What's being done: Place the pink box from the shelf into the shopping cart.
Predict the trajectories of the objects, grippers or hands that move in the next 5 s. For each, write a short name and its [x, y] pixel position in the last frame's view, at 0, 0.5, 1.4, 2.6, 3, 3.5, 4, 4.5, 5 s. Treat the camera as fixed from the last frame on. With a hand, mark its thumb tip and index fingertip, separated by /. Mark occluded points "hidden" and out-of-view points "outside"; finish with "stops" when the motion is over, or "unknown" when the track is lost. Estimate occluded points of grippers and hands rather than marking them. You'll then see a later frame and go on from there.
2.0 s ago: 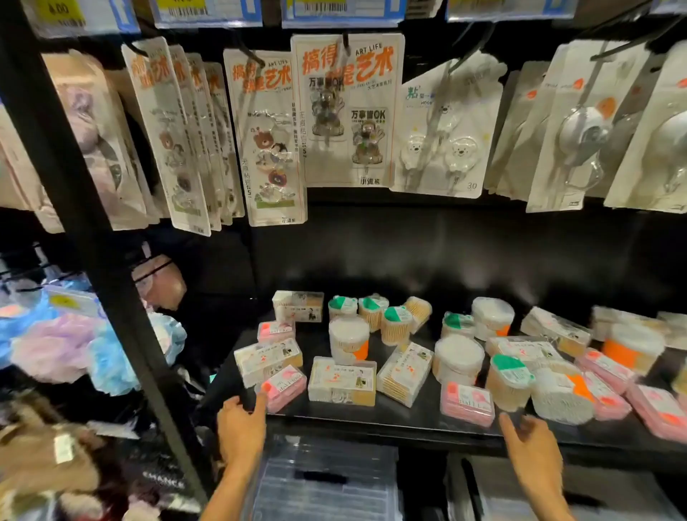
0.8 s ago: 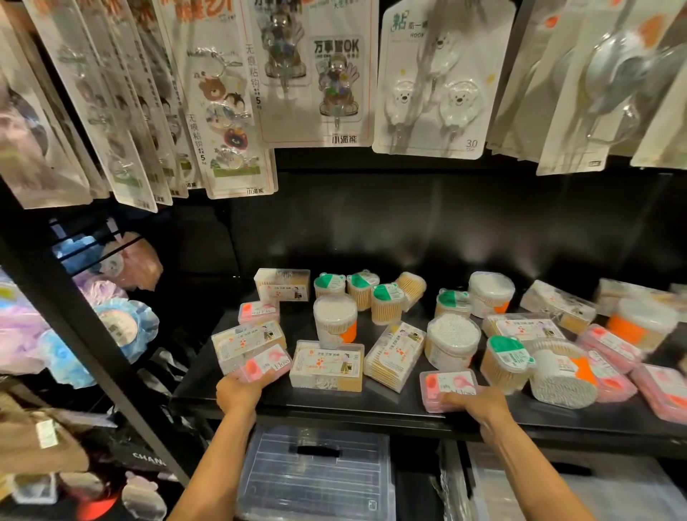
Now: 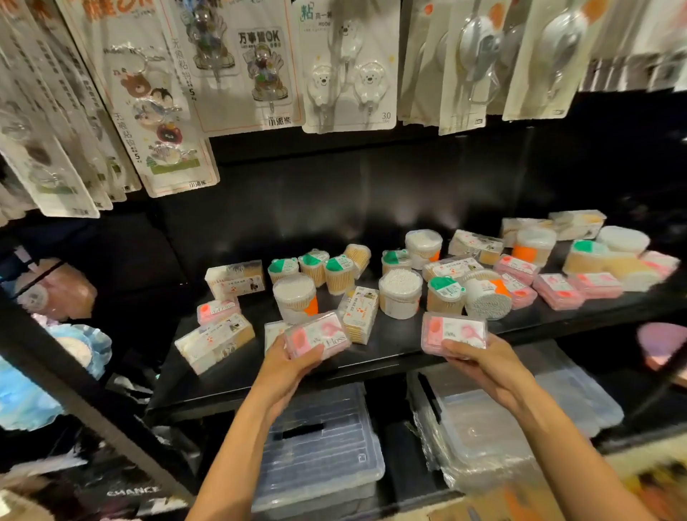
pink dental floss box: [318, 336] [570, 393] outside outside outside outside outside outside outside
pink dental floss box: [454, 334] outside hidden outside outside outside outside outside outside
left hand: [323, 347]/[312, 325] [570, 424]/[558, 383] outside outside outside outside outside outside outside
right hand: [444, 348]/[449, 330] outside unknown

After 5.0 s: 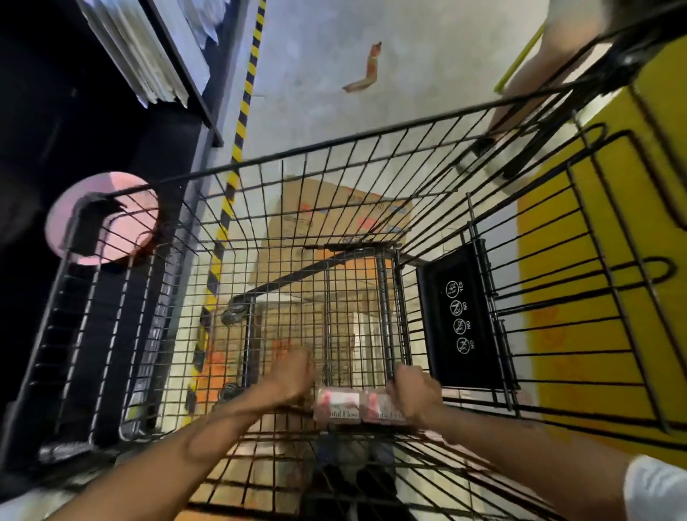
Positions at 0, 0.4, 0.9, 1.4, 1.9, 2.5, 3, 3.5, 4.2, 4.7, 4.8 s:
left hand: [318, 368]/[316, 359] [218, 330]/[215, 309] unknown
right hand: [390, 382]/[392, 379] [283, 331]/[283, 299] unknown

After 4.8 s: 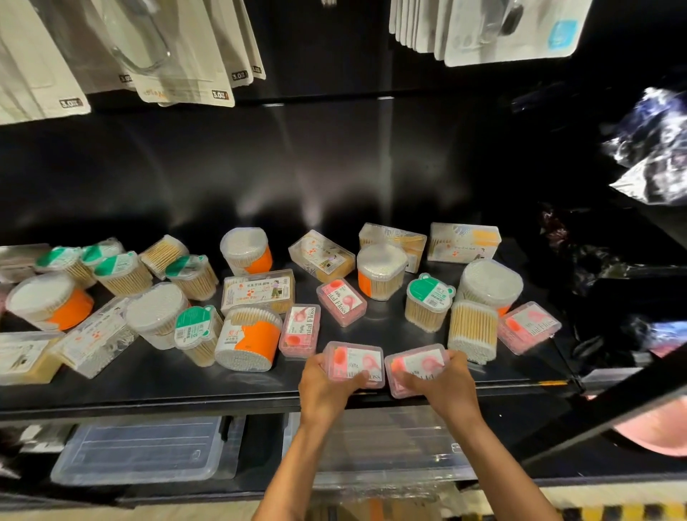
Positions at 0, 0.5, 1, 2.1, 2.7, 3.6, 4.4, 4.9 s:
pink dental floss box: [354, 364] [394, 373] outside outside outside outside outside outside
pink dental floss box: [416, 370] [483, 412] outside outside outside outside outside outside
left hand: [368, 375]/[343, 358] [402, 389]/[390, 365] outside outside outside outside outside outside
right hand: [394, 372]/[434, 357] [468, 411]/[474, 398] outside outside outside outside outside outside

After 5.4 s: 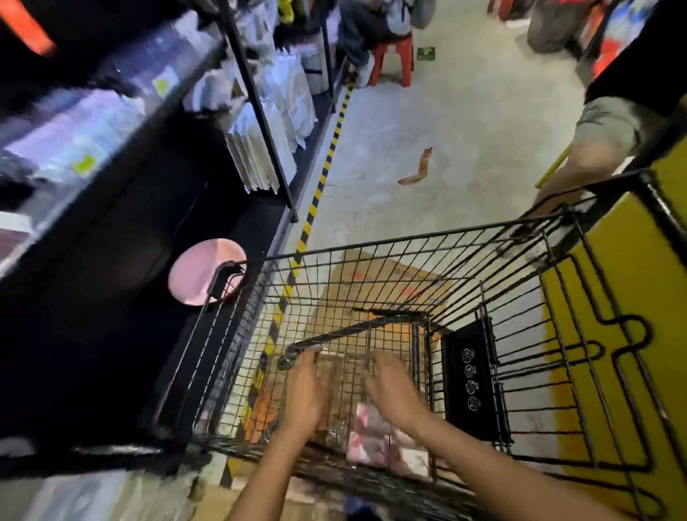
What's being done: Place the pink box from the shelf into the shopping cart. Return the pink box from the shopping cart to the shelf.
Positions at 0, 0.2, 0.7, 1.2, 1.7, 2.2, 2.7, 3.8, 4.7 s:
left hand: [328, 362]/[322, 348] [260, 411]/[249, 386] outside unknown
right hand: [363, 373]/[365, 348] [312, 384]/[312, 354] outside unknown

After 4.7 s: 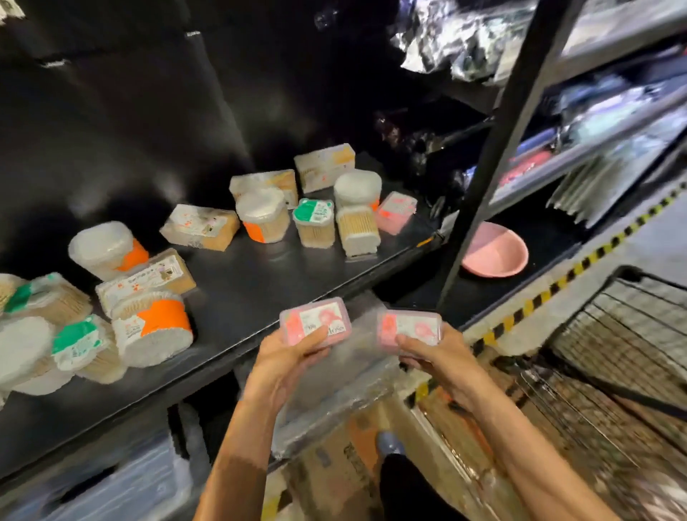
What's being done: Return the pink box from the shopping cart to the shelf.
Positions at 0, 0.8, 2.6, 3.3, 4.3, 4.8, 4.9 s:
pink dental floss box: [316, 323] outside outside outside hidden hidden hidden
pink dental floss box: [409, 330] outside outside outside hidden hidden hidden
left hand: [325, 332]/[321, 321] outside outside outside outside outside outside
right hand: [395, 339]/[400, 324] outside outside outside outside outside outside

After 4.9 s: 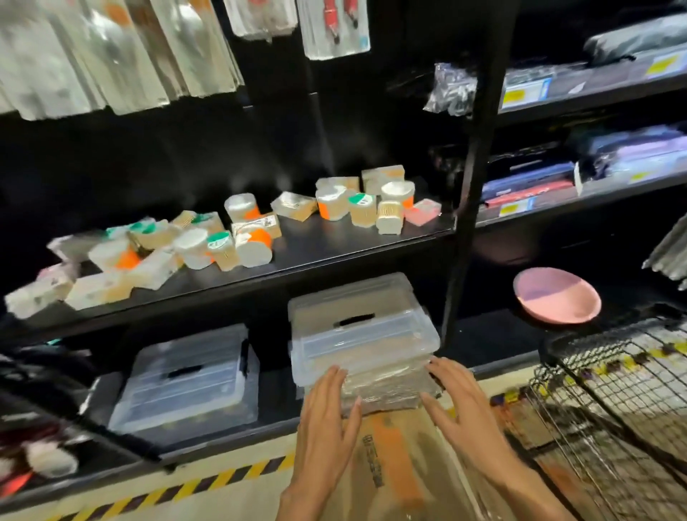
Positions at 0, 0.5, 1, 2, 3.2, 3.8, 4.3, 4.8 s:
pink dental floss box: [423, 212] [423, 212] [423, 212] [421, 217] [320, 205] [215, 224] [138, 258] [92, 272]
left hand: [359, 399]/[345, 363] [379, 287]/[371, 267] [379, 235]/[373, 226] [376, 239]/[372, 231] [289, 266]/[281, 264] [199, 307]/[191, 301] [105, 318]/[94, 313] [59, 328]/[52, 321]
right hand: [420, 391]/[421, 360] [415, 284]/[419, 267] [418, 210]/[419, 203] [409, 216]/[436, 208] [314, 201]/[322, 192] [206, 219]/[211, 212] [125, 253]/[134, 246] [78, 267]/[87, 263]

